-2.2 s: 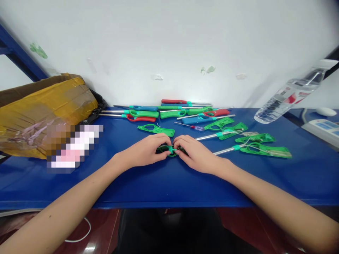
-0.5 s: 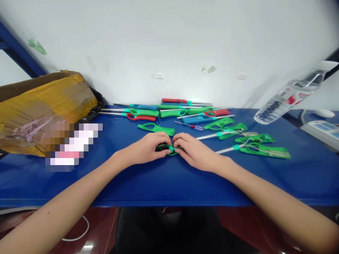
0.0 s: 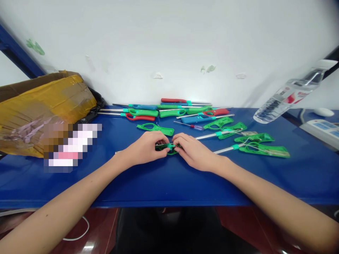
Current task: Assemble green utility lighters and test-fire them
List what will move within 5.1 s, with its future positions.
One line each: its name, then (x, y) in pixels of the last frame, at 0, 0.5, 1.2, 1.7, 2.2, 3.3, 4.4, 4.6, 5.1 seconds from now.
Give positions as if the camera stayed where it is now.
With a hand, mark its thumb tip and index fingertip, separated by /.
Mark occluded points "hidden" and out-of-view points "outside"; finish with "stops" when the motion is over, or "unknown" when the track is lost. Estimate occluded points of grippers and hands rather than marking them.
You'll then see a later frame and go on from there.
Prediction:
right hand: (176, 148)/(173, 149) (178, 148)/(175, 149) (178, 151)/(175, 146) (182, 150)/(182, 149) (182, 148)/(180, 148) (184, 148)/(181, 147) (182, 149)/(182, 150) (182, 149)/(182, 150) (182, 147)/(181, 147)

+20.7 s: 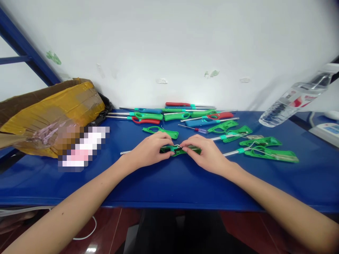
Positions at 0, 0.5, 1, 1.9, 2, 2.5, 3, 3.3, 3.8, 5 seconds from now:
right hand: (186, 148)/(180, 148) (186, 150)/(180, 150) (185, 150)/(180, 149) (184, 151)/(179, 151) (184, 151)/(178, 149) (184, 152)/(175, 150) (183, 152)/(174, 152) (183, 152)/(174, 151) (184, 151)/(176, 143) (183, 151)/(179, 148)

